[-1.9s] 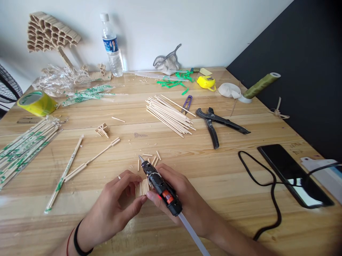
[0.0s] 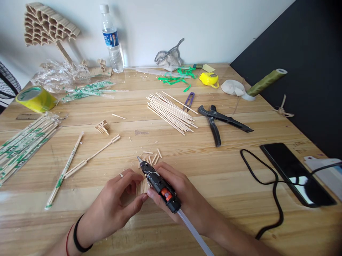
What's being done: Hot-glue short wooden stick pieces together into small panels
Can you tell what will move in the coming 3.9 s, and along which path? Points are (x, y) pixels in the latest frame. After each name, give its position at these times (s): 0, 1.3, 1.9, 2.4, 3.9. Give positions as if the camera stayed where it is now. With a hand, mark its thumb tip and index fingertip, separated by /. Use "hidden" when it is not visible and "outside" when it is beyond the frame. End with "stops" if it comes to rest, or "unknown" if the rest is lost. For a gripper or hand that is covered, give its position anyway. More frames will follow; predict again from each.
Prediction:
black hot glue gun: (160, 186) (158, 187) (157, 188) (157, 190) (167, 194)
right hand: (148, 190)/(149, 189) (148, 193)/(147, 190) (150, 195)/(146, 189) (149, 194)/(148, 192) (149, 194)/(158, 196)

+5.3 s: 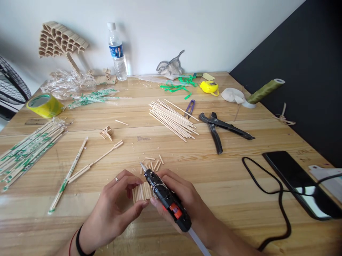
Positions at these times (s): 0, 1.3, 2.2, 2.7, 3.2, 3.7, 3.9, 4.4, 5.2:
black hot glue gun: (167, 199) (165, 200) (170, 198) (173, 199) (173, 197) (174, 192) (175, 188) (178, 186) (176, 184)
small panel of glued short sticks: (142, 193) (141, 194) (141, 195) (141, 196) (141, 195) (143, 189) (133, 185) (138, 189) (123, 167)
left hand: (146, 197)/(145, 188) (147, 197)/(146, 191) (146, 202)/(143, 190) (145, 203)/(144, 191) (145, 203)/(143, 190) (143, 197)/(148, 182) (136, 189)/(140, 178) (138, 194)/(142, 181) (118, 157)/(117, 151)
right hand: (154, 198)/(154, 198) (155, 202)/(154, 201) (152, 201)/(164, 202) (150, 202)/(153, 192) (150, 202)/(155, 196) (153, 195)/(161, 194) (157, 188)/(163, 194) (159, 183)/(171, 196) (169, 187)/(183, 203)

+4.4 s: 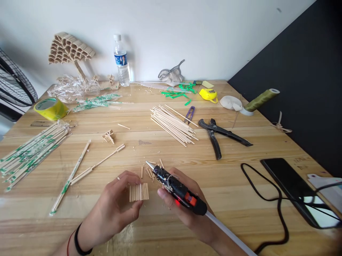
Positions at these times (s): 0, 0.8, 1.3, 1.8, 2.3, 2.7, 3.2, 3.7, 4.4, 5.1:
black hot glue gun: (178, 190) (177, 187) (178, 171) (165, 160) (160, 162) stops
small panel of glued short sticks: (139, 192) (125, 170) stops
long stick with short pieces glued at both ends: (99, 164) (99, 164) (99, 164) (97, 164) (85, 175) (78, 180) (81, 187) (82, 186) (100, 198) (102, 198)
long wooden stick: hidden hidden hidden hidden hidden hidden (174, 118) (175, 132) (178, 167) (180, 177)
long wooden stick: hidden hidden hidden hidden hidden hidden (169, 117) (155, 134) stops
left hand: (139, 197)/(143, 184) (120, 160)/(119, 154) (112, 151)/(107, 149) (106, 154)/(104, 158) (105, 158)/(105, 163) (101, 162)/(102, 167) (107, 169)/(109, 175) (109, 169)/(114, 168) (120, 188)/(125, 193) (123, 193)/(127, 195)
right hand: (160, 186)/(171, 199) (170, 190)/(183, 205) (175, 175)/(182, 184) (175, 169)/(168, 162) (173, 140)/(175, 132) (172, 140)/(174, 134) (175, 137)/(178, 134) unknown

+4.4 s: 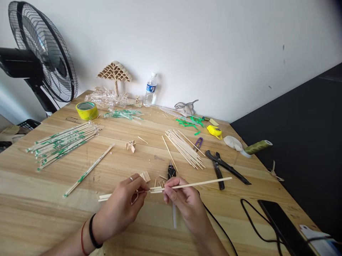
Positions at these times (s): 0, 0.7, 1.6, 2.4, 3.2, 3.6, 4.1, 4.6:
black hot glue gun: (172, 174) (172, 174) (172, 174) (190, 170) (224, 176) (203, 169) (212, 177) (213, 183)
small panel of glued short sticks: (145, 176) (145, 176) (145, 176) (145, 176) (145, 176) (145, 176) (147, 179) (149, 182)
long stick with short pieces glued at both ends: (134, 193) (135, 193) (124, 188) (104, 180) (114, 180) (106, 171) (106, 168) (106, 168)
long wooden stick: (197, 184) (197, 193) (185, 179) (150, 156) (186, 177) (184, 191) stops
left hand: (144, 190)/(149, 196) (147, 196)/(153, 198) (145, 186)/(145, 193) (131, 165)/(133, 168) (137, 174)/(143, 175) (131, 167)/(133, 163) (152, 185)/(160, 181) (157, 186)/(162, 185)
right hand: (165, 186)/(166, 190) (161, 194)/(164, 196) (173, 186)/(167, 180) (191, 181)/(189, 171) (202, 168)/(207, 173) (193, 168)/(197, 172) (205, 175)/(208, 185) (211, 184)/(216, 193)

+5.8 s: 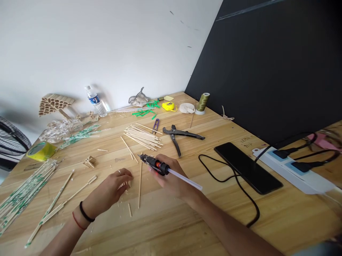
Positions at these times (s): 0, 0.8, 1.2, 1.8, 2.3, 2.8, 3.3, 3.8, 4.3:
black hot glue gun: (155, 164) (154, 168) (153, 170) (149, 179) (152, 188) (154, 194) (156, 200) (156, 199) (153, 197)
short wooden stick piece: hidden (130, 210) (129, 209) (128, 208) (117, 198) stops
left hand: (128, 182)/(135, 184) (132, 210)/(140, 200) (128, 213)/(132, 204) (127, 211)/(129, 204) (115, 206)/(115, 192) stops
right hand: (151, 167)/(157, 172) (148, 171)/(156, 176) (146, 173)/(156, 177) (140, 183)/(151, 186) (141, 199)/(142, 202) unknown

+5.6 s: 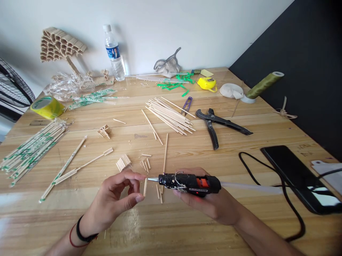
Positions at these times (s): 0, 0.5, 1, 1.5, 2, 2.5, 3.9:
black hot glue gun: (189, 183) (181, 177) (164, 197) (191, 183) (190, 194) (189, 197) (185, 200)
short wooden stick piece: (145, 187) (143, 182) (141, 181) (150, 191) (156, 198) (156, 199) (153, 199)
short wooden stick piece: (158, 191) (158, 191) (160, 190) (162, 188) (159, 196) (158, 198) (156, 199)
left hand: (143, 194)/(146, 179) (140, 189)/(142, 176) (138, 188)/(139, 175) (148, 198)/(148, 184) (154, 205)/(155, 192) (155, 205)/(157, 192) (153, 206)/(153, 190)
right hand: (176, 192)/(173, 188) (168, 179)/(174, 179) (163, 196)/(160, 196) (160, 194)/(165, 179) (156, 204)/(163, 188) (155, 207)/(163, 189) (157, 207)/(160, 187)

